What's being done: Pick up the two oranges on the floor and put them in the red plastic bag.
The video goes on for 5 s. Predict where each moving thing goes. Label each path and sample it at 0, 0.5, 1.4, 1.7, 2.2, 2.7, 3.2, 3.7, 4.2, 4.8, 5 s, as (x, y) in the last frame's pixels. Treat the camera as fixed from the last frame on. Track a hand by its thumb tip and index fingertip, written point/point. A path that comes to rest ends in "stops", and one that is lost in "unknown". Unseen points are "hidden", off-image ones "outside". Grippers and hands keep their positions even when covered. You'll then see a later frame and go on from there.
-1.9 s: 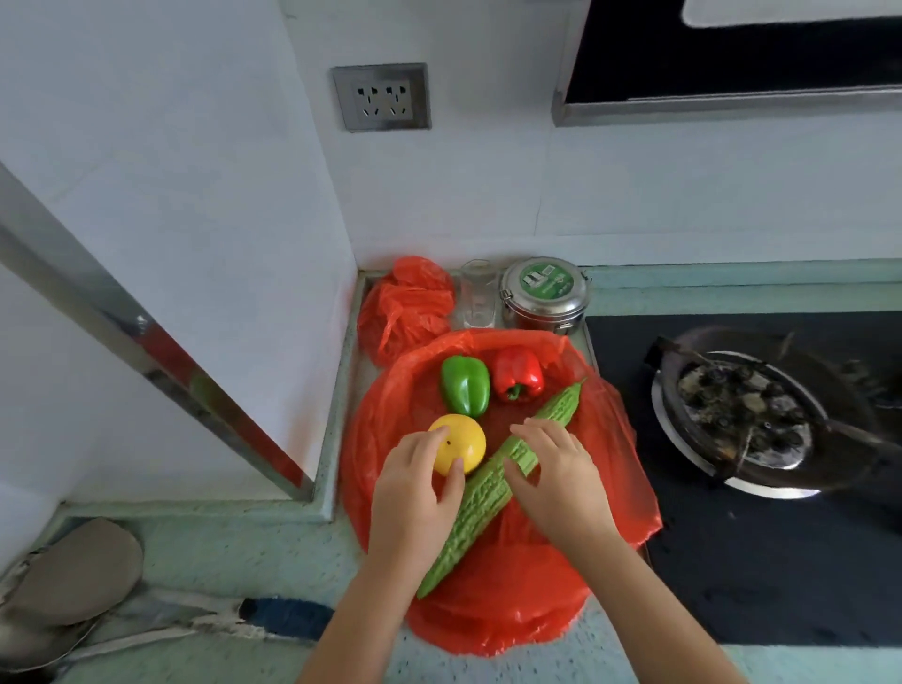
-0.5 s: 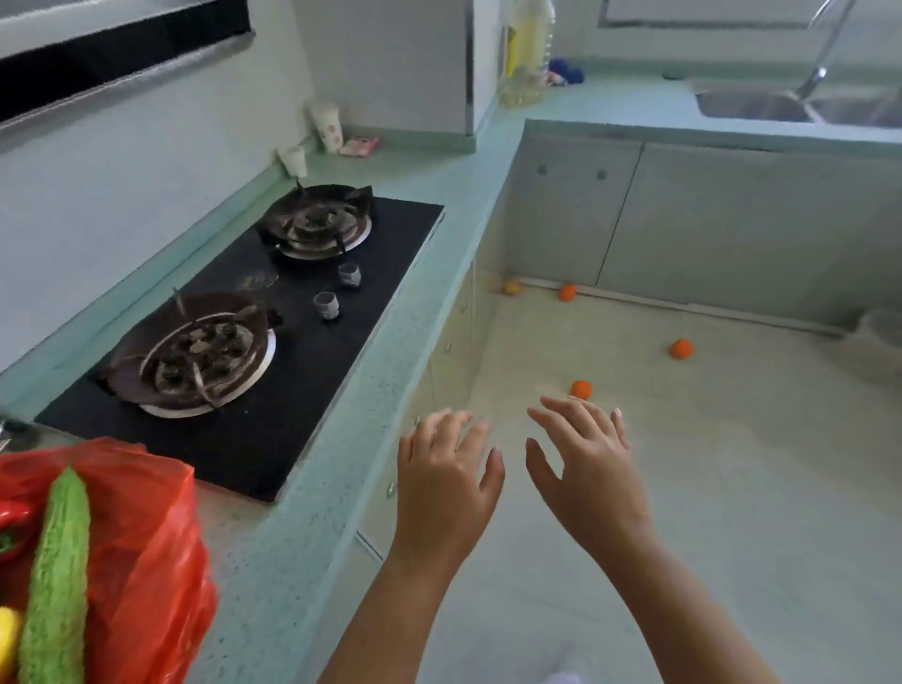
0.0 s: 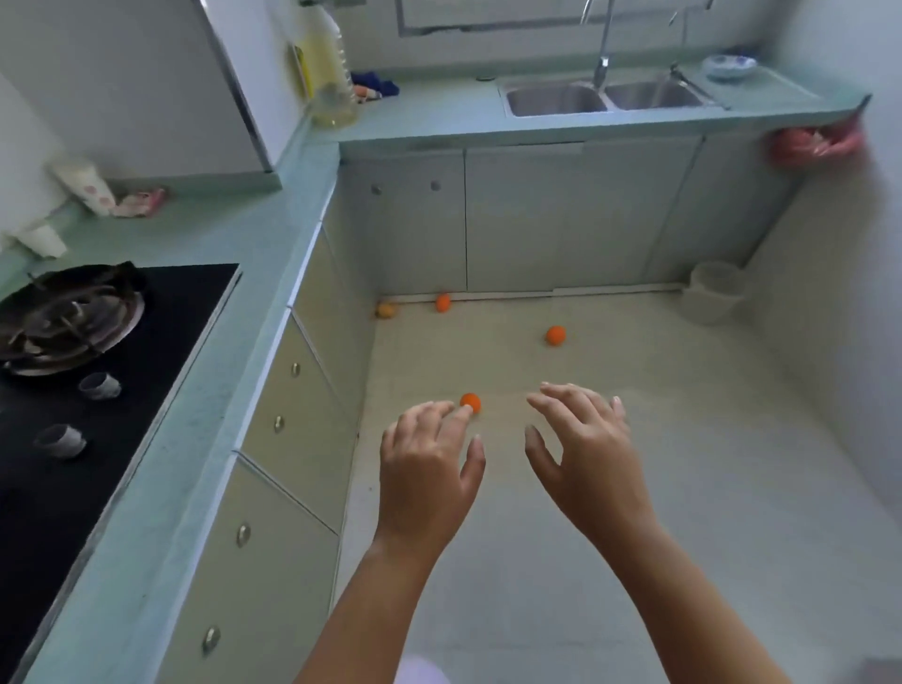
orange: (555, 336) (555, 336) (555, 336) (555, 336) (555, 336) (555, 336) (554, 335) (549, 340) (511, 349) (500, 364) (503, 364)
left hand: (472, 434)/(464, 415) (534, 292)/(527, 287) (581, 173)/(572, 173) (577, 168)/(565, 170) (542, 231)/(532, 235) (517, 302)/(511, 302) (512, 332)/(508, 331) (509, 345)/(505, 344) (485, 371)/(477, 374) (479, 399)/(461, 398) (479, 399)/(460, 397)
right hand: (533, 429)/(532, 403) (587, 288)/(589, 283) (613, 170)/(610, 171) (608, 168)/(603, 162) (575, 219)/(571, 217) (549, 294)/(548, 296) (551, 336)/(552, 328) (545, 341)/(544, 330) (510, 352)/(504, 341) (501, 367)/(492, 356) (502, 366)/(494, 357)

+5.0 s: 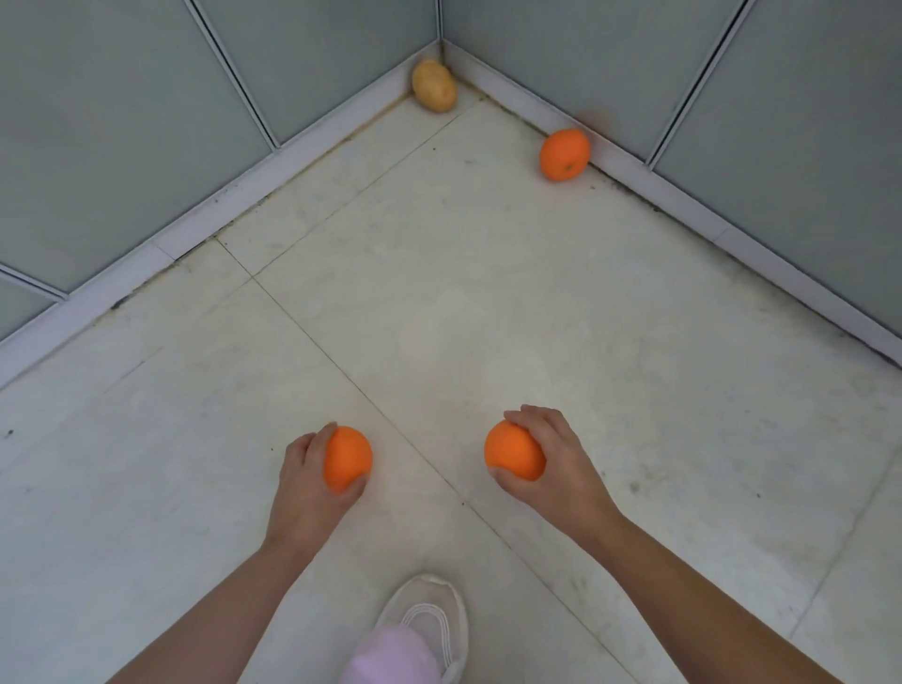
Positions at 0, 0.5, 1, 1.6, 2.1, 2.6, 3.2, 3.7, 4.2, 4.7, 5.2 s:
orange: (514, 450) (549, 445) outside hidden hidden hidden hidden hidden hidden hidden hidden
orange: (344, 457) (368, 454) (496, 384) hidden hidden hidden hidden hidden hidden hidden hidden
left hand: (364, 476)/(329, 423) (392, 462)/(352, 410) (622, 474)/(479, 236) unknown
right hand: (490, 468)/(503, 411) (522, 459)/(540, 401) outside unknown

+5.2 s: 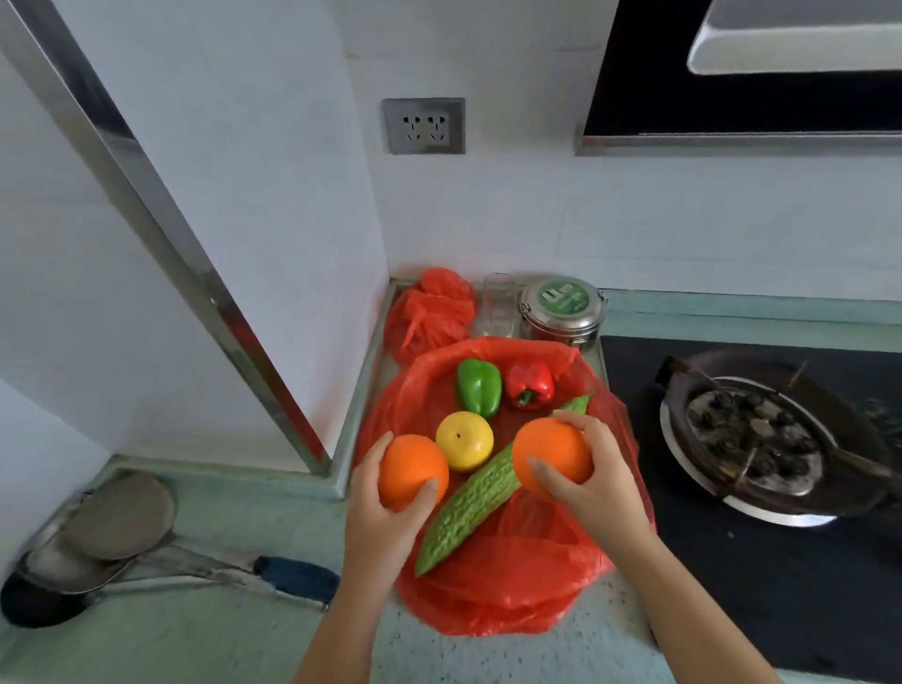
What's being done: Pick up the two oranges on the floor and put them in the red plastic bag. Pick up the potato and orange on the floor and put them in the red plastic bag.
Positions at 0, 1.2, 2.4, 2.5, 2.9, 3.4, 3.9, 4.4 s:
orange: (551, 456) (513, 407) (513, 406) (513, 406) (513, 406) (513, 406) hidden hidden
orange: (411, 472) (438, 395) (437, 400) (437, 400) (437, 400) hidden hidden hidden
left hand: (434, 480)/(398, 429) (459, 406)/(434, 367) (561, 478)/(562, 443) (601, 505)/(602, 464) outside/(854, 664) outside unknown
right hand: (526, 462)/(551, 412) (485, 411)/(512, 365) (612, 479)/(621, 449) (657, 512)/(668, 478) outside unknown

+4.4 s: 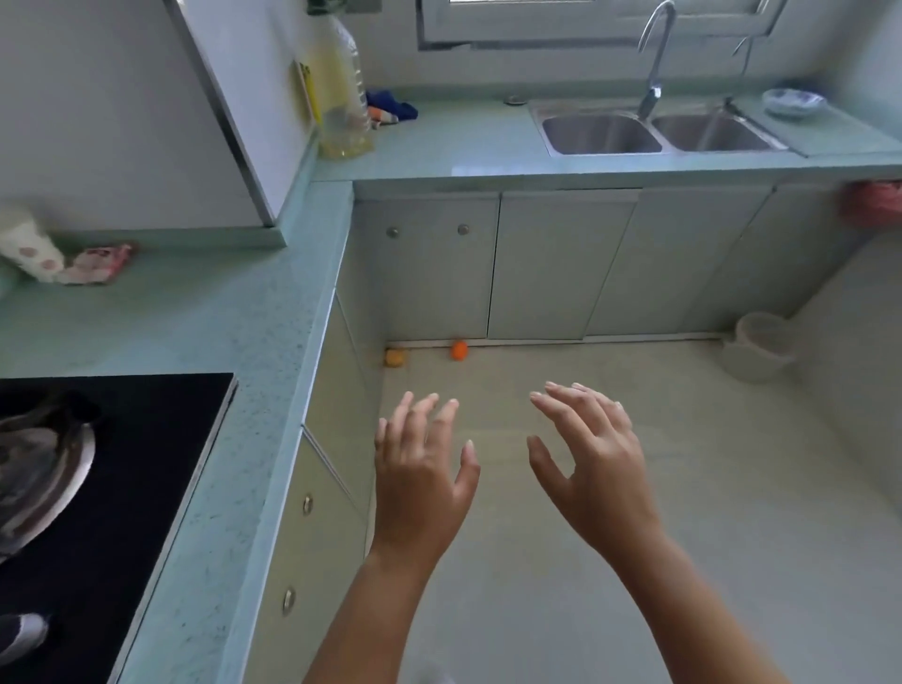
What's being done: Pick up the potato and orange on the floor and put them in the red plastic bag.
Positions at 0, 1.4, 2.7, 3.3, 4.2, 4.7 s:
left hand: (463, 441)/(451, 403) (434, 177)/(422, 176) (416, 306)/(406, 303) (407, 348)/(399, 344) (408, 358)/(398, 357) (403, 361)/(393, 352)
right hand: (535, 432)/(536, 396) (469, 165)/(465, 159) (432, 298)/(427, 295) (433, 342)/(429, 342) (449, 354)/(443, 350) (461, 361)/(452, 354)

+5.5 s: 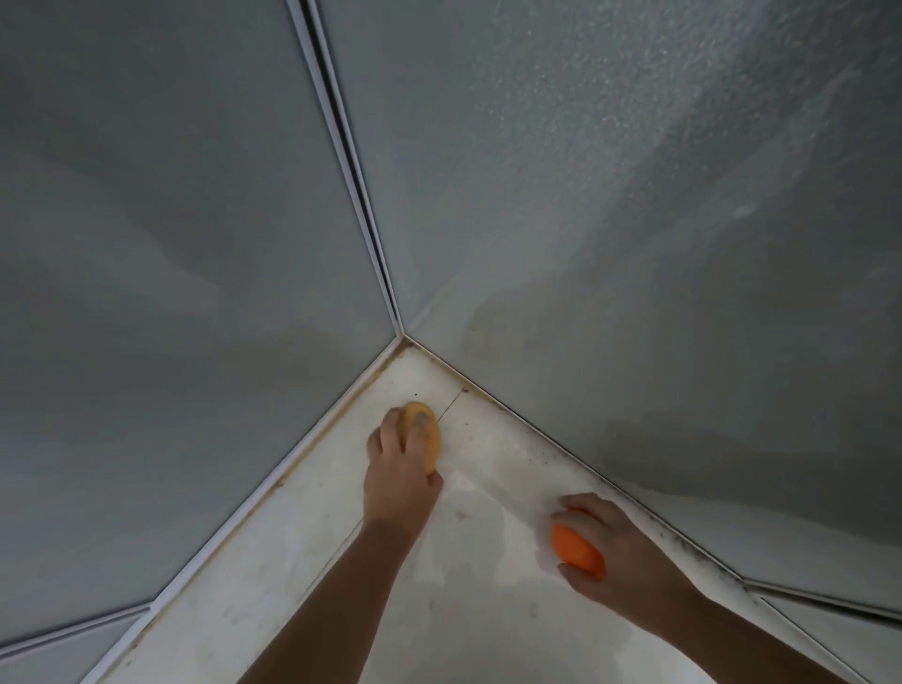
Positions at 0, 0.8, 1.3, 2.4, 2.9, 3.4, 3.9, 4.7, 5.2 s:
orange: (579, 547) (464, 447) hidden hidden hidden hidden hidden hidden hidden
yellow potato: (419, 437) (267, 521) hidden hidden hidden hidden hidden hidden hidden
left hand: (427, 473)/(420, 416) (361, 553)/(252, 463) unknown
right hand: (560, 568)/(540, 517) (435, 473)/(421, 412) unknown

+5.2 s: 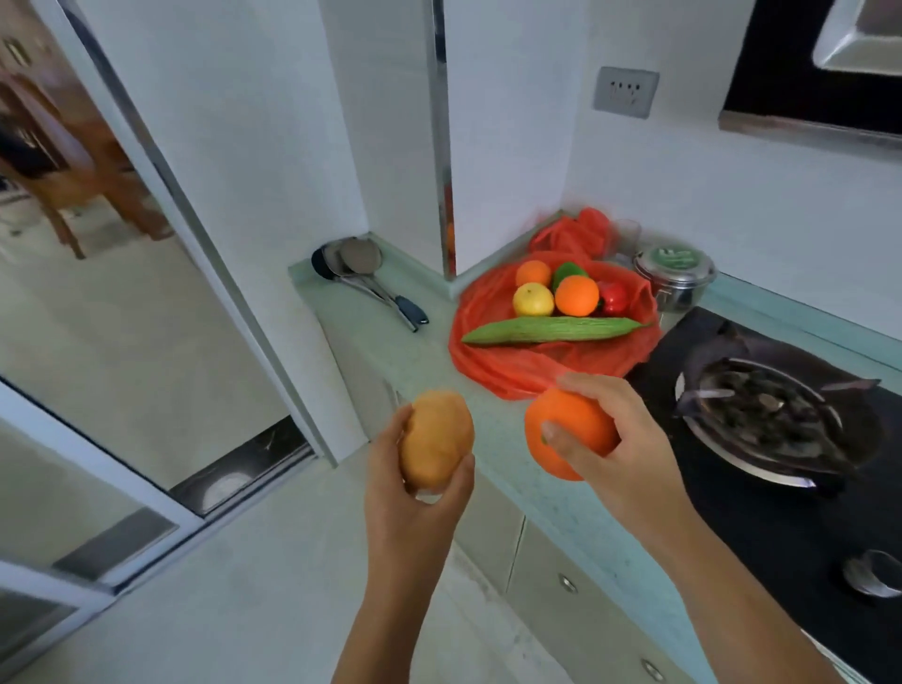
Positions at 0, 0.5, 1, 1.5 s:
orange: (571, 432) (472, 333) (531, 277) (596, 328)
yellow potato: (435, 440) (378, 344) (471, 271) (547, 313)
left hand: (473, 459)/(419, 407) (408, 366)/(372, 323) (485, 288)/(471, 253) (557, 330)/(555, 297)
right hand: (544, 432)/(555, 379) (455, 336)/(462, 297) (517, 276)/(532, 250) (585, 322)/(602, 305)

